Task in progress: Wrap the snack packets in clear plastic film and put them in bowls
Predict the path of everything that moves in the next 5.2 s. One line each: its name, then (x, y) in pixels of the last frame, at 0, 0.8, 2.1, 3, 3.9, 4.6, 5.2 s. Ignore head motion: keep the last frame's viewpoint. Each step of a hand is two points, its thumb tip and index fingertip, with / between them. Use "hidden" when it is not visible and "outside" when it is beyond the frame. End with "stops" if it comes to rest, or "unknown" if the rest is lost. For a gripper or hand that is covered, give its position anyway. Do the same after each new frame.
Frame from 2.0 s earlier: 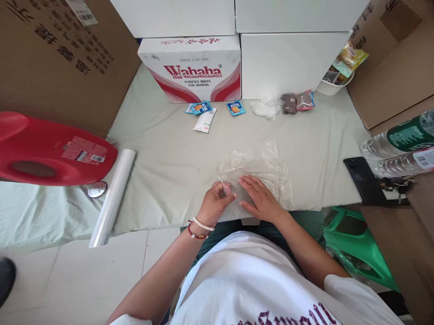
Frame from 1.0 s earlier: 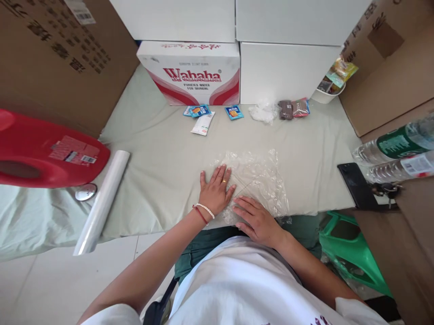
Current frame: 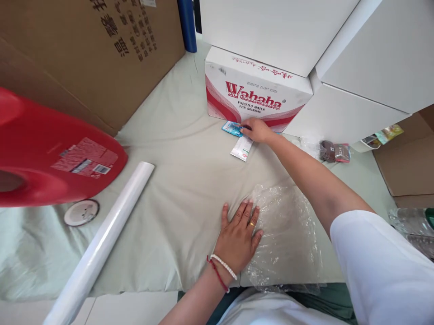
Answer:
clear plastic film sheet: (281, 237) (284, 235) (281, 235) (275, 236) (274, 233) stops
blue snack packets: (234, 128) (277, 139) (321, 191) (273, 230) (275, 229) (269, 228) (268, 227)
right hand: (242, 130)/(240, 128) (278, 138)/(280, 137) (324, 197)/(322, 186) (275, 235)/(271, 226) (286, 240)/(278, 218) (277, 244)/(271, 218) (270, 246)/(267, 215)

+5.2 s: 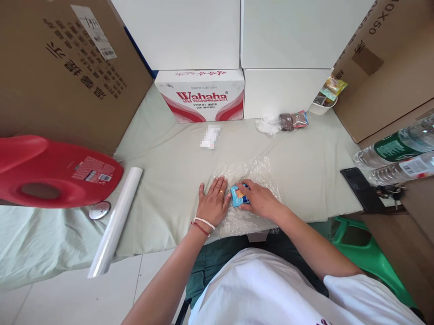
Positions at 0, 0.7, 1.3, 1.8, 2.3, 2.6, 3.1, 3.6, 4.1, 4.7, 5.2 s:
clear plastic film sheet: (243, 197) (245, 195) (245, 184) (241, 182) (246, 193) (253, 191) (258, 193) (239, 190) (243, 187) (252, 193) (281, 175)
blue snack packets: (239, 195) (246, 193) (246, 193) (246, 193) (242, 192) (245, 191) (246, 193) (239, 189) (243, 187) (249, 193) (279, 177)
left hand: (229, 195)/(228, 180) (216, 232)/(229, 211) (219, 201)/(220, 204) (219, 189)/(209, 180) (214, 191)/(214, 191) (230, 189)/(229, 192) (251, 206)/(253, 192) (242, 218)/(249, 203) (218, 220)/(225, 218) (241, 201)/(233, 188) (247, 197)/(242, 192)
right hand: (241, 207)/(236, 185) (270, 219)/(263, 207) (275, 197)/(271, 199) (243, 168)/(242, 153) (244, 204)/(234, 204) (243, 206)/(235, 205) (272, 191)/(276, 185) (234, 188)/(234, 192) (235, 197)/(234, 191) (254, 181)/(248, 187) (286, 175)/(288, 169)

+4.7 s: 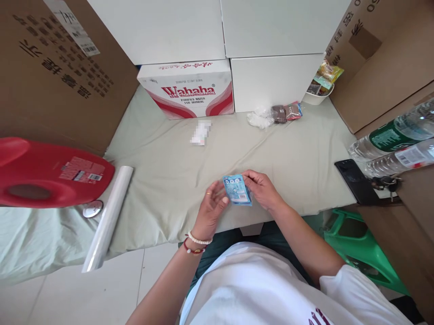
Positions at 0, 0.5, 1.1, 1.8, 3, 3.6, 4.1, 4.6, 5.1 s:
clear plastic film sheet: (237, 189) (271, 169) (289, 125) hidden (290, 127) stops
blue snack packets: (237, 189) (271, 170) (289, 125) stops
clear plastic film sheet: hidden hidden hidden (260, 109) (227, 193) (231, 194) (225, 189) (217, 186) (232, 182)
left hand: (227, 197)/(221, 184) (235, 192)/(231, 187) (186, 203)/(185, 201) (181, 205)/(180, 204) (228, 202)/(225, 186) (209, 199)/(207, 187) (190, 186)/(183, 184) (226, 187)/(223, 193) (210, 196)/(204, 201)
right hand: (239, 176)/(235, 183) (276, 169)/(279, 163) (295, 121)/(298, 115) (265, 110)/(266, 111) (234, 183)/(237, 184) (247, 179)/(251, 182) (261, 177)/(260, 183) (241, 205)/(234, 204) (267, 190)/(266, 192)

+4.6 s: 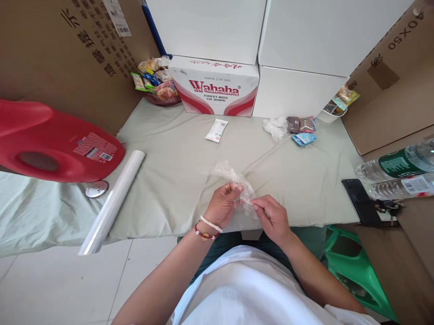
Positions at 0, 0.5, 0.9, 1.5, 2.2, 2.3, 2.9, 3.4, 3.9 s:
clear plastic film sheet: (235, 185) (245, 184) (242, 191) (250, 192) (244, 194) (245, 194) (241, 194) (237, 197) (242, 194)
white snack packet: (216, 130) (216, 130) (216, 130) (216, 130) (216, 130) (216, 130) (235, 137) (229, 189) (240, 187)
left hand: (247, 187)/(239, 193) (222, 194)/(215, 198) (213, 202)/(227, 193) (221, 197)/(221, 186) (220, 188)/(221, 170) (221, 189)/(221, 170) (222, 189)/(222, 170) (220, 188)/(220, 170) (213, 222)/(220, 203)
right hand: (257, 207)/(250, 205) (279, 196)/(276, 198) (253, 175)/(255, 173) (272, 164)/(275, 169) (278, 160)/(275, 161) (264, 150)/(259, 150) (241, 141)/(238, 132) (241, 191)/(234, 180) (268, 220)/(263, 209)

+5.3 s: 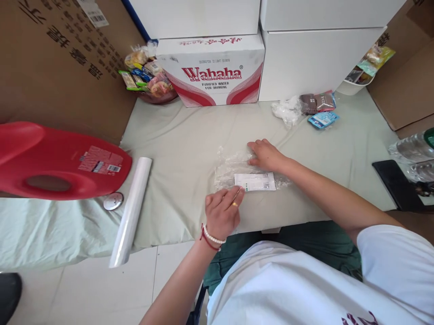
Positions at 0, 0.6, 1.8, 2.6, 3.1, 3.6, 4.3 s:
clear plastic film sheet: (250, 174) (253, 182) (252, 183) (257, 175) (296, 162) (317, 104) (321, 105)
white snack packet: (254, 181) (247, 182) (251, 181) (257, 175) (295, 163) (317, 104) (321, 105)
left hand: (231, 202)/(238, 190) (211, 178)/(213, 175) (258, 199)/(263, 187) (235, 192)/(234, 184) (270, 193)/(267, 190) (206, 183)/(206, 185) (167, 95)/(164, 94)
right hand: (250, 160)/(248, 149) (260, 191)/(242, 189) (263, 178)/(260, 178) (259, 170)/(255, 169) (304, 156)/(300, 150) (320, 105)/(327, 94) (318, 187)/(317, 177)

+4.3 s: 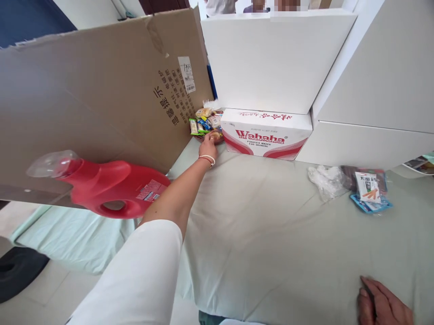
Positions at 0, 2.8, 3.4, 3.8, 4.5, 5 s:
pink plastic bowl: (212, 137) hidden (399, 270) (381, 251) (372, 249) (372, 249)
pile of assorted snack packets: (205, 123) (270, 182) stops
small white paper bowl: (214, 106) (214, 106) (214, 106) (214, 106) (214, 106) (211, 122)
right hand: (359, 295)/(358, 275) outside/(345, 321) outside (397, 313)/(377, 288) unknown

